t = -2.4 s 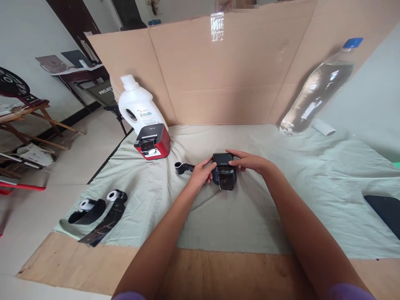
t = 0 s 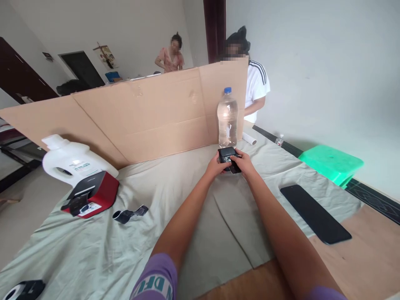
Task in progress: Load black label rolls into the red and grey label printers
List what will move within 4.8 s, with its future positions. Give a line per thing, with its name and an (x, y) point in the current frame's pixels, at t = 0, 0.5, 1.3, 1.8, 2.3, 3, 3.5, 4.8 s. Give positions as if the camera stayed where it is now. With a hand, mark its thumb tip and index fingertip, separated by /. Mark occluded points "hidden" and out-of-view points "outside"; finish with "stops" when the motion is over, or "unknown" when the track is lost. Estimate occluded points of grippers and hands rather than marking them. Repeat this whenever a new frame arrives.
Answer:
red label printer with black lid: (93, 195) (93, 195) (93, 195) (93, 195) (93, 192) (162, 198) stops
small black label roll: (125, 216) (125, 216) (93, 225) (57, 267) (56, 270) stops
left hand: (232, 163)/(217, 151) (222, 167)/(217, 154) (87, 236)/(91, 222) (46, 262)/(26, 251) (73, 197)/(82, 196) (143, 209)/(142, 192) (144, 214)/(142, 196) (138, 214)/(145, 211)

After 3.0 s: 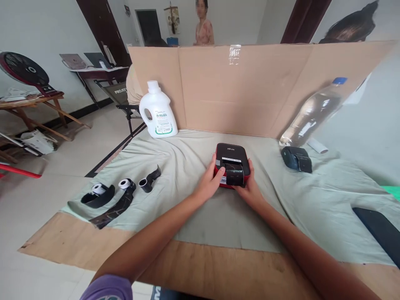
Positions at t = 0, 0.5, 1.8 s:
left hand: (223, 167)/(216, 153) (220, 171)/(215, 157) (217, 169)/(217, 169)

